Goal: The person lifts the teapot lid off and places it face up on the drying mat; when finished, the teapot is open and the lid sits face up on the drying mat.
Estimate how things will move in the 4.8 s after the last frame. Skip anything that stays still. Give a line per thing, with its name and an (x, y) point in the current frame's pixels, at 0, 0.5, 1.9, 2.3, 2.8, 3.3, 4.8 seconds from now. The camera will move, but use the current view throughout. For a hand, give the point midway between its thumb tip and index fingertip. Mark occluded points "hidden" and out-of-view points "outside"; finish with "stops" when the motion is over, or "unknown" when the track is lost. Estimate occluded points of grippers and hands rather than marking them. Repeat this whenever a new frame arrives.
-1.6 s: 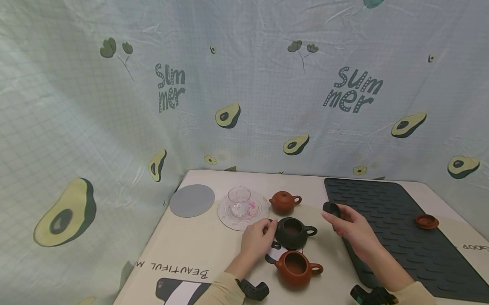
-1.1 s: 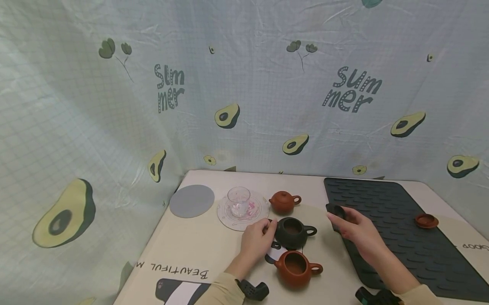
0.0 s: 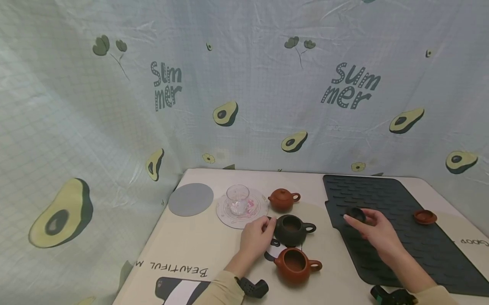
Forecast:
black teapot lid: (355, 215) (361, 215) (384, 211) (388, 207) (388, 208) (387, 210) hidden
right hand: (352, 212) (359, 211) (384, 207) (388, 205) (386, 207) (386, 210) (375, 197)

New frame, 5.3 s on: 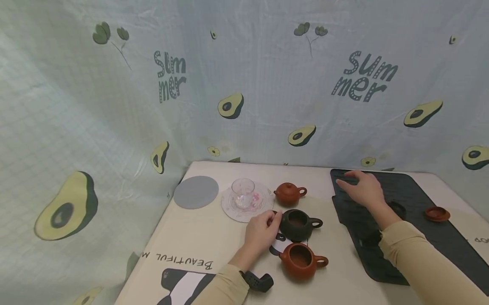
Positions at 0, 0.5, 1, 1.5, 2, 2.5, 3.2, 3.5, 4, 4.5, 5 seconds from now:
small red-brown clay teapot lid: (287, 187) (287, 187) (286, 188) (286, 187) (296, 179) (311, 177) (323, 180) (325, 181) (326, 183) (326, 180) (329, 176)
left hand: (275, 219) (276, 218) (276, 217) (274, 197) (273, 193) stops
right hand: (339, 179) (295, 180) (285, 184) (284, 187) (295, 174) (309, 175) (322, 176) (328, 177) (328, 179) (328, 176) (331, 173)

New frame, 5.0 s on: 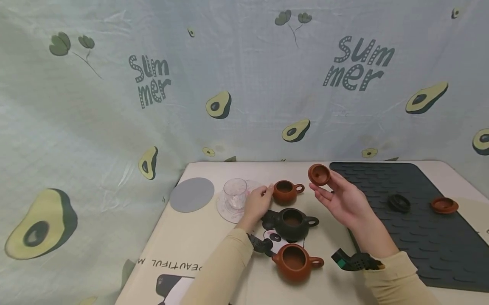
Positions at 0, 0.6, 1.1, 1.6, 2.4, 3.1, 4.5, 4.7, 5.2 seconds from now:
small red-brown clay teapot lid: (319, 175) (321, 175) (322, 177) (327, 178) (337, 176) (343, 177) (360, 180) (361, 182) (362, 187)
right hand: (323, 171) (326, 167) (317, 175) (318, 175) (328, 174) (334, 174) (351, 174) (352, 178) (355, 183)

